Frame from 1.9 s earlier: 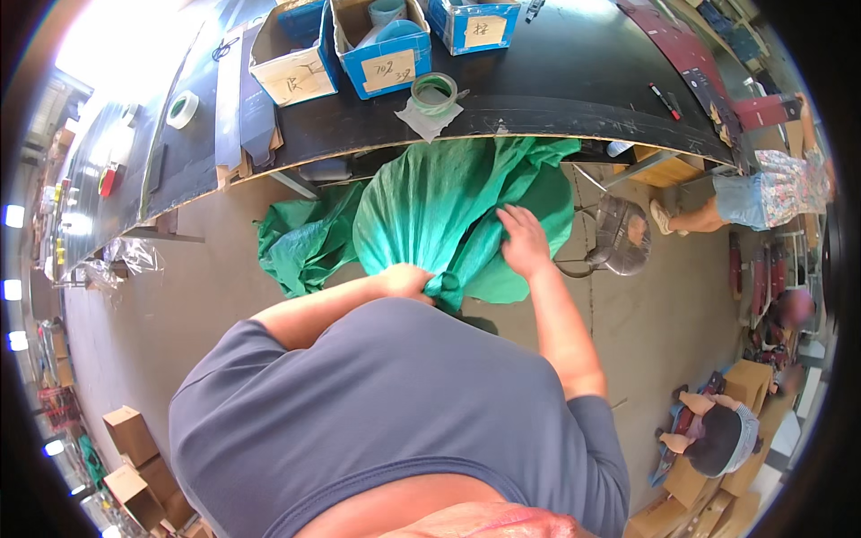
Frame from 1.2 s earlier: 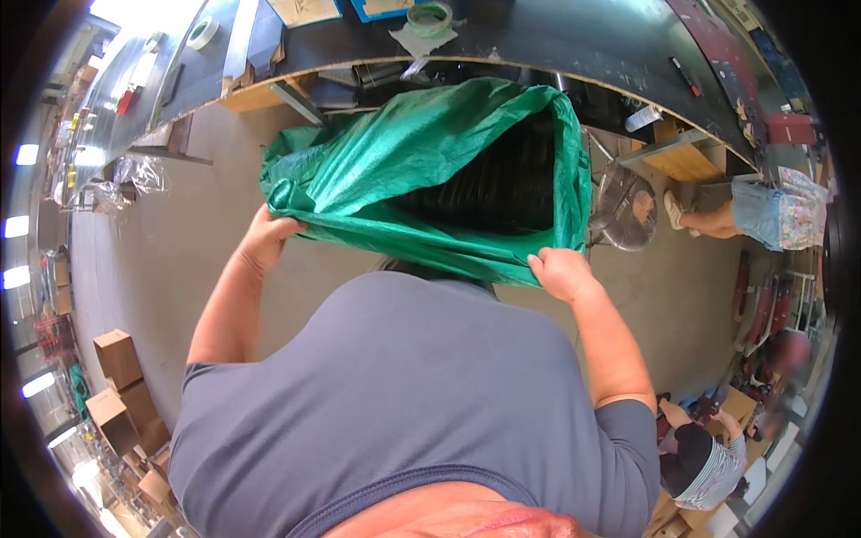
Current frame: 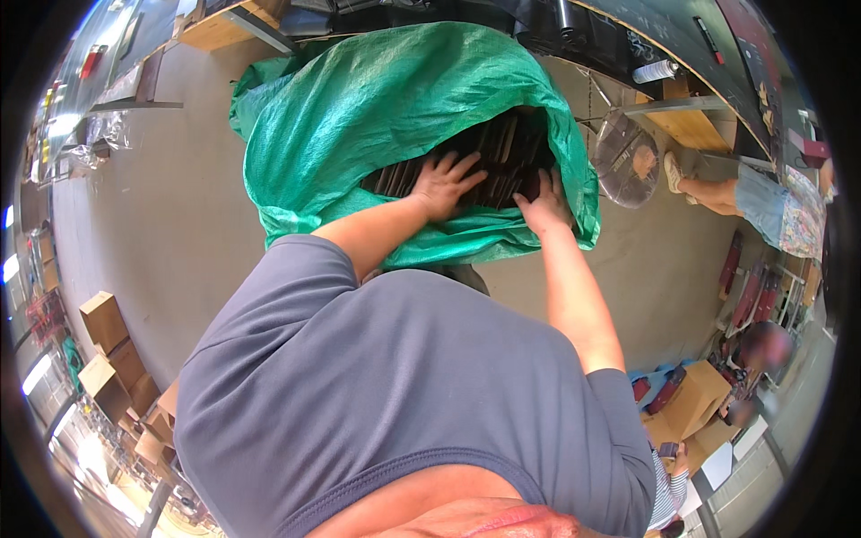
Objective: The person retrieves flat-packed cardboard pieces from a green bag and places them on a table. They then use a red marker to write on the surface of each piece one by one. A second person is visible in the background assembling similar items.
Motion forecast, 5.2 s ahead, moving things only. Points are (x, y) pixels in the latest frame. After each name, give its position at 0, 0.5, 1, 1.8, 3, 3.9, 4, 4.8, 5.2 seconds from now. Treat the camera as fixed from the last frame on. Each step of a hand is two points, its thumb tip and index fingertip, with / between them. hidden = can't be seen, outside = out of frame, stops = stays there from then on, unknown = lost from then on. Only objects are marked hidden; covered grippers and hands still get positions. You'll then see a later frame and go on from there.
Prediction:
green woven bag: (410, 141) (423, 147) (416, 140) (403, 150) (412, 148) (404, 92) stops
bundle of maroon flat cartons: (491, 168) (509, 180) (471, 148) (468, 186) (470, 190) (494, 190) (510, 190) hidden hidden
left hand: (461, 206)/(483, 173) (462, 216)/(479, 163) (481, 79)/(472, 76) (441, 148)/(438, 141) (438, 124)/(440, 115) (455, 245)/(428, 186) (468, 239)/(428, 171) (600, 111)/(406, 5) unknown
right hand: (518, 197)/(541, 167) (530, 221)/(569, 190) (512, 184)/(539, 156) (481, 151)/(496, 144) (524, 138)/(529, 124) (542, 116)/(544, 97) (606, 84)/(596, 67) unknown

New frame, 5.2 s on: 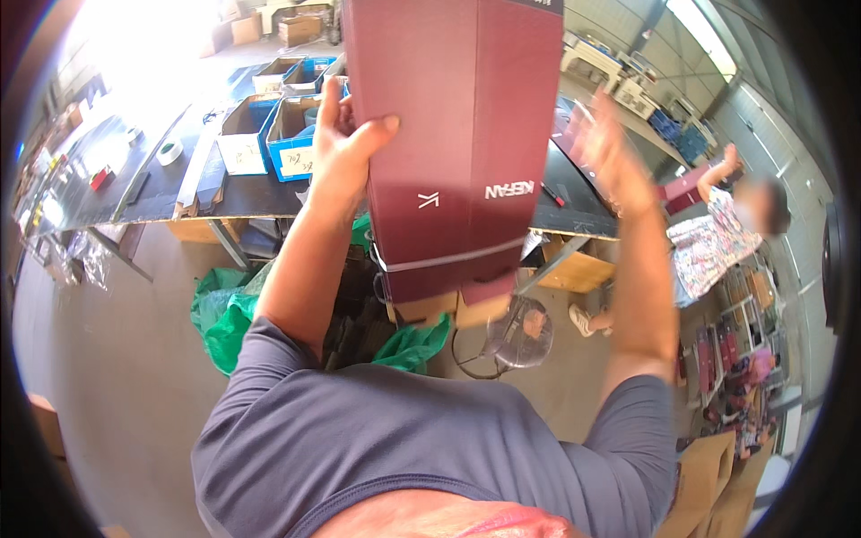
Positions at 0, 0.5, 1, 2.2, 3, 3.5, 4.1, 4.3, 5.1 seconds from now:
green woven bag: (343, 323) (343, 323) (343, 323) (336, 304) (330, 320) (347, 299) stops
bundle of maroon flat cartons: (451, 155) (537, 189) (505, 163) stops
left hand: (394, 117)/(362, 75) (522, 149)/(515, 144) (488, 185)/(475, 170) (345, 363)/(336, 386) (376, 362)/(365, 354) (384, 371)/(360, 356) (389, 339)/(350, 332) (390, 339)/(360, 333) (385, 358)/(359, 357)
right hand: (632, 134)/(605, 88) (595, 222)/(580, 225) (535, 191)/(541, 178) (380, 383)/(392, 382) (383, 284)/(382, 287) (379, 289)/(381, 303) (392, 283)/(389, 299) (392, 280)/(392, 296) (398, 323)/(386, 319)

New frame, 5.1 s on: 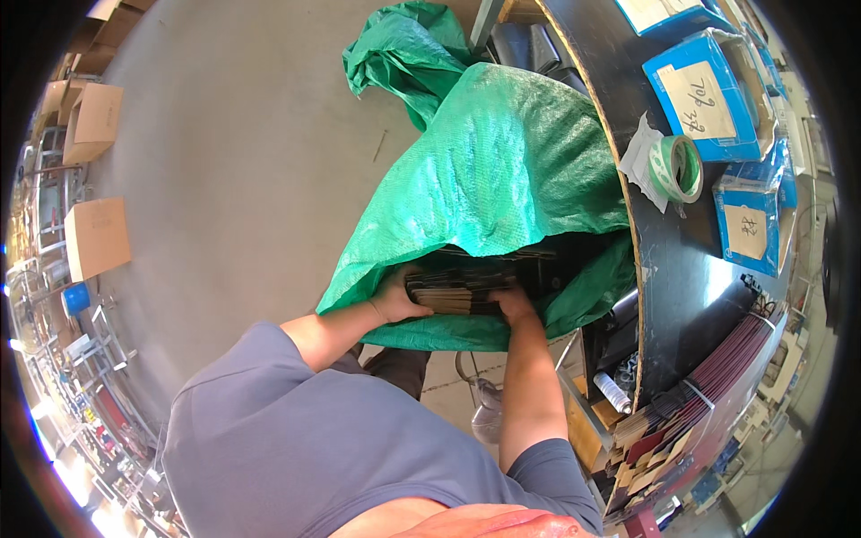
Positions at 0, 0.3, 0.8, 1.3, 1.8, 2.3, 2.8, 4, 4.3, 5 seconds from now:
bundle of maroon flat cartons: (457, 289) (477, 301) (486, 292) (479, 283) (531, 287) (672, 453) (715, 504) (671, 463) (682, 428) (683, 402)
left hand: (431, 313)/(421, 271) (445, 319)/(444, 275) (447, 300)/(452, 252) (467, 295)/(465, 253) (492, 318)/(500, 255) unknown
right hand: (487, 298)/(488, 274) (508, 304)/(511, 276) (509, 299)/(522, 275) (433, 327)/(445, 310) (517, 302)/(523, 282) (562, 399)/(631, 383) (662, 522)/(709, 472) (662, 493)/(666, 476) (681, 444)/(680, 427) (682, 427)/(676, 425)

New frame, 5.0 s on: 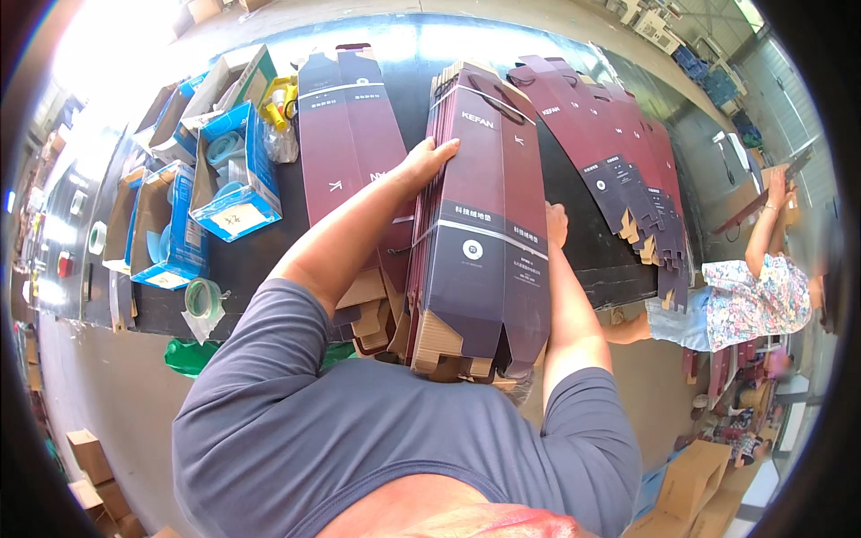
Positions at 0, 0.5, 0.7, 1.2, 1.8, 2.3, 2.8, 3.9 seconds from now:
bundle of maroon flat cartons: (352, 168) (352, 168) (352, 168) (414, 176) (425, 174) stops
bundle of maroon flat cartons: (482, 215) (512, 202) (530, 194) (539, 179) (527, 188) stops
black utility knife: (347, 133) (347, 133) (347, 133) (347, 133) (329, 146) (470, 302) (477, 296) (447, 273)
left hand: (461, 145)/(450, 149) (515, 240)/(486, 192) (467, 202)/(464, 179) (379, 155)/(362, 151) (332, 143)/(335, 144) (423, 256)/(454, 251) (409, 223)/(415, 213) (411, 231)/(419, 224)
right hand: (533, 203)/(540, 206) (568, 207)/(559, 213) (573, 196)/(555, 212) (576, 203)/(574, 210) (497, 235)/(513, 202) (467, 282)/(446, 276) (486, 289)/(468, 295) (441, 289)/(434, 269)

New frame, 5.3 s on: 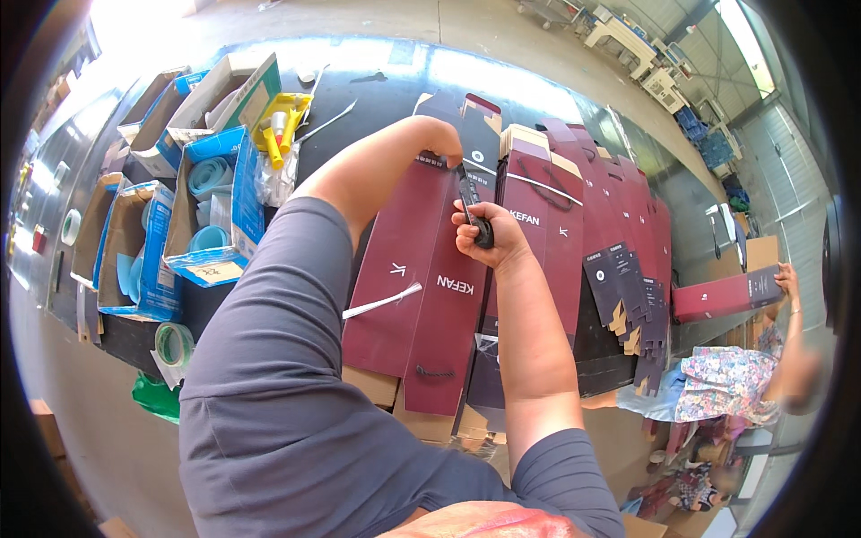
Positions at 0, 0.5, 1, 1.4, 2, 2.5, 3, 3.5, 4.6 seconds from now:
black utility knife: (474, 208) (481, 196) (565, 241) (562, 237) (573, 238) (595, 369) (551, 412) (557, 388) (546, 403)
left hand: (442, 165)/(443, 160) (428, 148)/(435, 140) (534, 186)/(535, 180) (529, 192)/(531, 183) (546, 186)/(546, 184) (531, 319)/(542, 306) (510, 344)/(521, 335) (508, 330)/(513, 322) (517, 346)/(517, 329)
right hand: (472, 206)/(460, 205) (469, 204)/(476, 176) (560, 241)/(559, 241) (559, 239)/(553, 238) (574, 239)/(578, 217) (595, 390)/(585, 353) (554, 426)/(542, 398) (551, 395)/(551, 371) (550, 409)/(534, 394)

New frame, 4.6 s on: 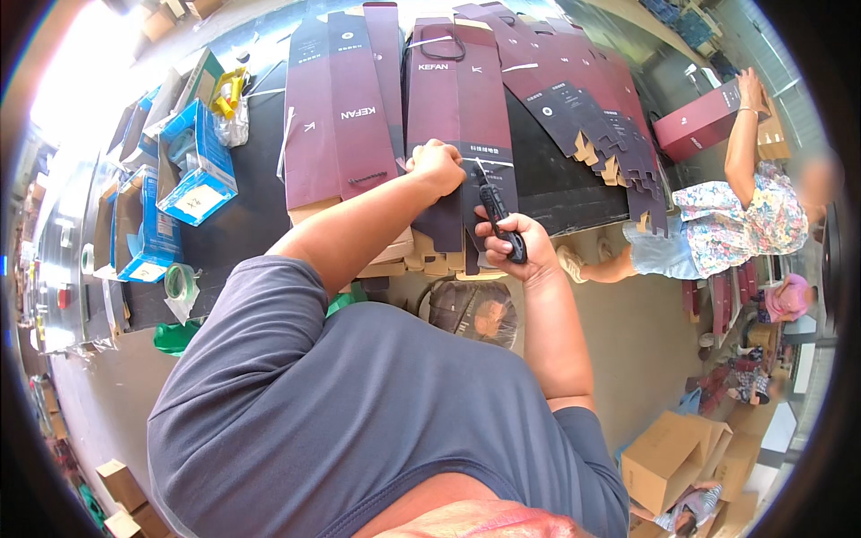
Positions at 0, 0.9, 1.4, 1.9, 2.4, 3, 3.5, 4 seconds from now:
bundle of maroon flat cartons: (339, 128) (339, 128) (342, 129) (271, 134) (266, 152) stops
bundle of maroon flat cartons: (457, 128) (457, 128) (455, 123) (363, 122) stops
black utility knife: (498, 218) (554, 163) (531, 150) (505, 137) (480, 126) (238, 293) (221, 277) (212, 278)
left hand: (458, 176)/(456, 163) (346, 128)/(317, 96) (309, 156)/(317, 147) (241, 177)/(248, 168) (216, 221)/(203, 208) (234, 285)/(243, 271) (225, 272)/(226, 274) (211, 269)/(199, 259)
right hand: (504, 222)/(483, 212) (532, 177)/(540, 164) (516, 127)/(486, 134) (416, 104)/(390, 116) (461, 131)/(467, 127) (244, 290)/(234, 288) (348, 164)/(340, 149) (449, 158)/(456, 156)

